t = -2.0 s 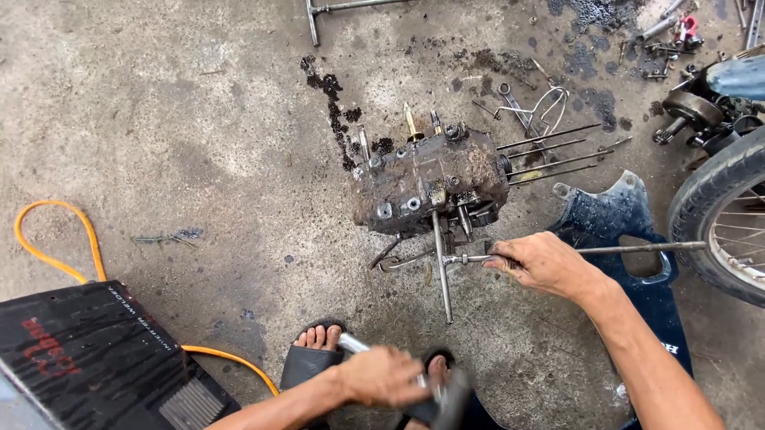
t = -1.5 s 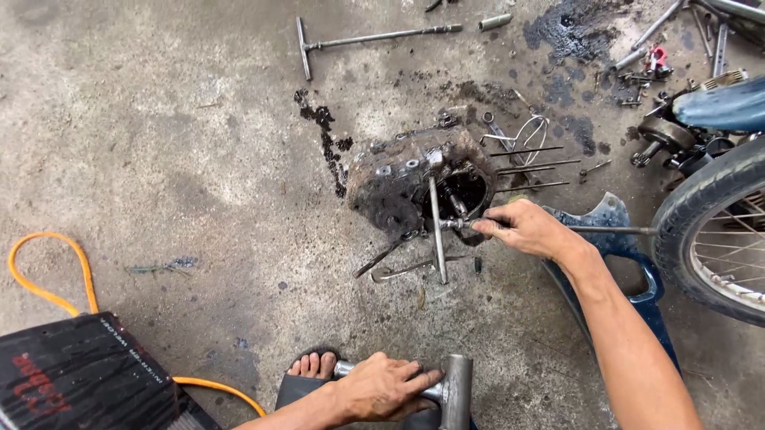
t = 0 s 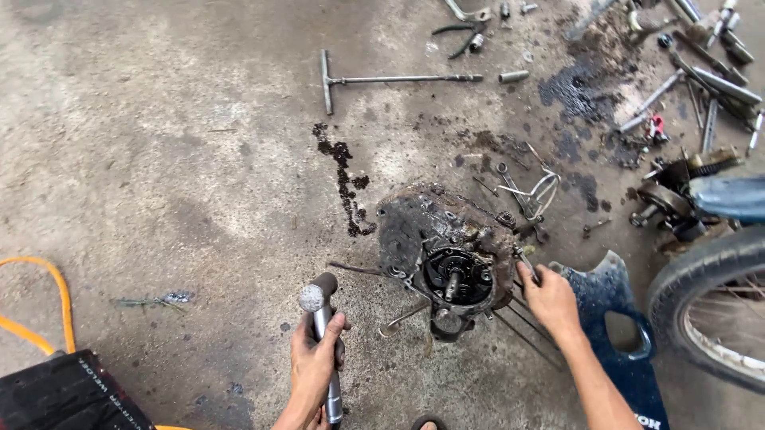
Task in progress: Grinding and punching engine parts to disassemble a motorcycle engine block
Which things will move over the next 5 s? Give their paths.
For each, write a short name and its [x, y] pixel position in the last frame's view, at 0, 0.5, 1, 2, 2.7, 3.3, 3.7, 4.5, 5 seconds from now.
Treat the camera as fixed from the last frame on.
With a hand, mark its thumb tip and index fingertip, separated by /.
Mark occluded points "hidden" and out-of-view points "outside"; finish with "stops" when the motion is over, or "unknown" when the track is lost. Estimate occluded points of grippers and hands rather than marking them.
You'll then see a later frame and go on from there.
motorcycle engine block with long studs: [445, 257] [435, 266] [411, 269] [402, 254] stops
long T-handle socket wrench: [532, 272] [524, 319] [495, 310] [500, 398] [453, 387] [430, 398] [416, 401] [423, 387] [432, 388]
steel hammer: [325, 334] [336, 332] [344, 335] [291, 327] [242, 378] [258, 387] [231, 396] [201, 385] [184, 386]
left hand: [341, 319]/[334, 315] [352, 317]/[344, 316] [370, 324]/[354, 309] [284, 310]/[296, 303] [229, 370]/[260, 374] [245, 378]/[273, 376] [214, 395]/[254, 374] [185, 382]/[219, 368] [165, 383]/[208, 375]
right hand: [520, 266]/[530, 275] [515, 309]/[513, 325] [485, 309]/[495, 335] [415, 337]/[408, 307] [384, 346]/[371, 300] [371, 363]/[349, 299] [357, 335]/[348, 299] [359, 355]/[352, 291] [368, 380]/[355, 293]

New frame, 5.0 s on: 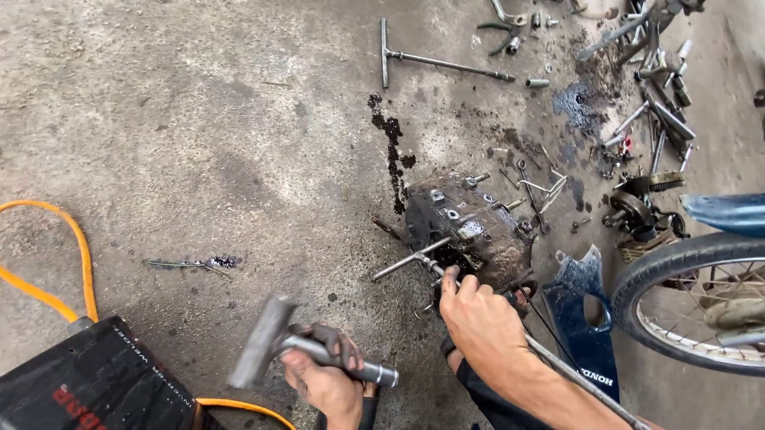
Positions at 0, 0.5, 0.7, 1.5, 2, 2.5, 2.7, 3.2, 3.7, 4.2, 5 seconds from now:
long T-handle socket wrench: [538, 349] [539, 345] [545, 344] [551, 336] [546, 339] [552, 345] [547, 357] [594, 307] [626, 231] [530, 115] [405, 222]
steel hammer: [308, 350] [301, 347] [358, 336] [361, 326] [363, 328] [320, 314] [258, 314] [262, 296] [279, 318] [286, 316] [290, 305]
left hand: [294, 346]/[326, 340] [299, 342]/[319, 327] [350, 307]/[364, 322] [359, 300]/[370, 314] [360, 303]/[373, 318] [307, 295]/[321, 300] [238, 297]/[262, 299] [252, 287]/[273, 289] [261, 295]/[284, 298] [269, 295]/[291, 299] [302, 284]/[285, 284]
right hand: [458, 345]/[455, 267] [465, 299]/[456, 263] [471, 291]/[463, 262] [472, 288]/[464, 257] [477, 293]/[460, 261] [471, 290]/[462, 260] [468, 294]/[457, 266] [493, 279]/[481, 269] [505, 258]/[502, 250] [459, 219]/[501, 191] [412, 223]/[417, 212]

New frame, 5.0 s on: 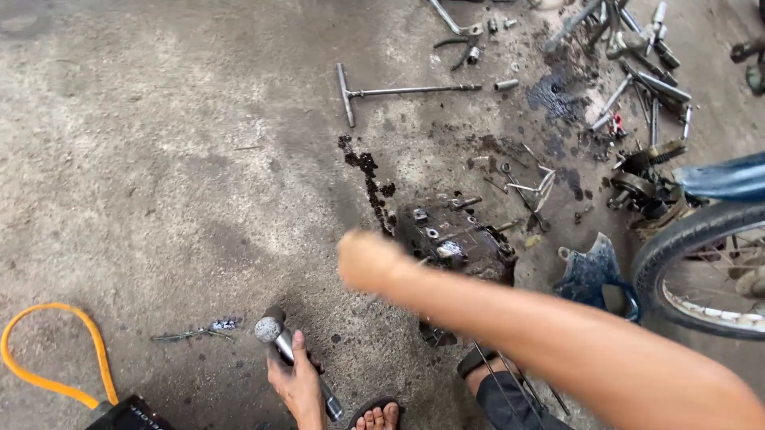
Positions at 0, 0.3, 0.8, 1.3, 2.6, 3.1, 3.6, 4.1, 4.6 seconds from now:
motorcycle engine block with long studs: [454, 248] [454, 248] [454, 248] [454, 248] [469, 270] [444, 266] [374, 297] [352, 299] [350, 293]
long T-handle socket wrench: [388, 257] [404, 252] [326, 164] [347, 174] [253, 182] stops
steel hammer: [293, 356] [286, 362] [270, 315] stops
left hand: [296, 336]/[283, 337] [286, 339]/[282, 340] [361, 299]/[332, 276] [404, 263]/[374, 251] [419, 315]/[404, 295] [380, 325]/[370, 327] [341, 346]/[338, 340] [322, 357]/[314, 360] [318, 352]/[311, 356]
right hand: [387, 261]/[390, 249] [405, 229]/[420, 217] [378, 260]/[371, 250] [476, 351]/[527, 292] [504, 256]/[492, 223] [491, 249]/[484, 237] [493, 249]/[483, 234] [500, 242]/[488, 225] [492, 249]/[498, 242]

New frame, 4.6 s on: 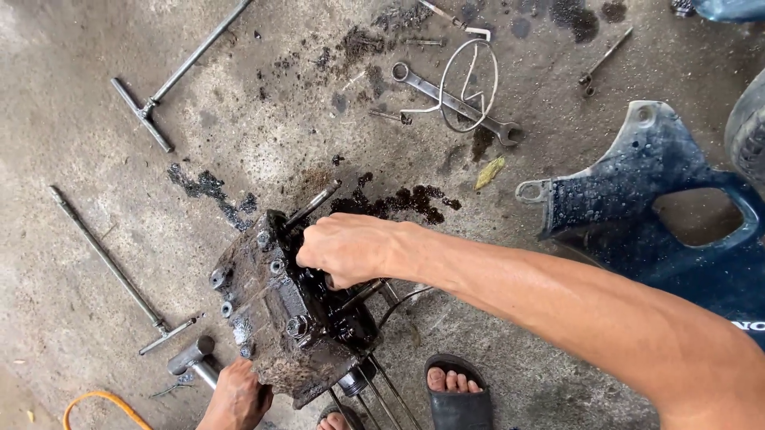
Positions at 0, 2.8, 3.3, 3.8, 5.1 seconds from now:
motorcycle engine block with long studs: [290, 311] hidden hidden [314, 281] [277, 341]
oily shaft and gear assembly: hidden [525, 209] [581, 35] outside hidden
right hand: [333, 281]/[335, 271] [563, 187]/[478, 199] [610, 5]/[581, 24] [558, 105]/[555, 103] [388, 413]/[404, 381]

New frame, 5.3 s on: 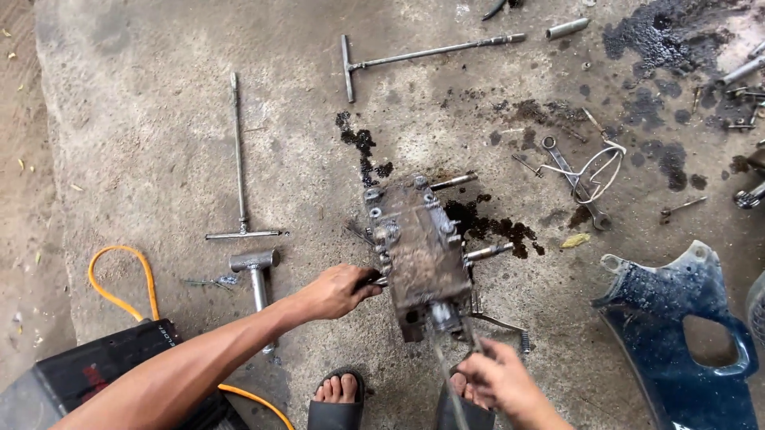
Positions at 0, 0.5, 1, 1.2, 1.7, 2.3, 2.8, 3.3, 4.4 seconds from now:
motorcycle engine block with long studs: [416, 257] [433, 227] [425, 227] [404, 229] [391, 234] [385, 241] [405, 225] [413, 212] [417, 183]
left hand: [379, 292]/[381, 287] [398, 247]/[406, 225] [389, 250]/[396, 230] [361, 247]/[366, 233] [334, 235]/[338, 218] [321, 256]/[323, 234] [331, 232]/[333, 212] [334, 215]/[333, 196] [368, 175]/[373, 171]
right hand: [463, 365]/[466, 344] [540, 258]/[537, 273] [508, 265]/[509, 280] [433, 304]/[433, 316] [327, 362]/[377, 334] [339, 392]/[382, 342] [413, 359]/[414, 301] [401, 391]/[409, 280] [502, 109]/[482, 123]

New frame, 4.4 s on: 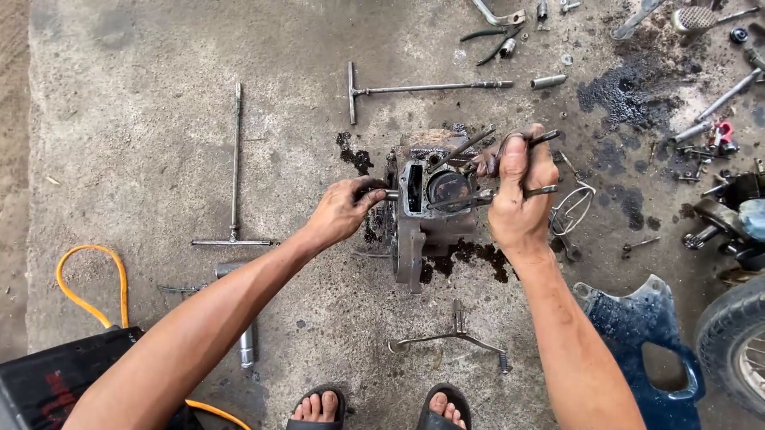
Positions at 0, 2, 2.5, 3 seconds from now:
motorcycle engine block with long studs: [430, 203] hidden [506, 148] hidden
left hand: [380, 192]/[382, 190] [238, 236]/[234, 232] [334, 276]/[336, 262] [339, 265]/[343, 253]

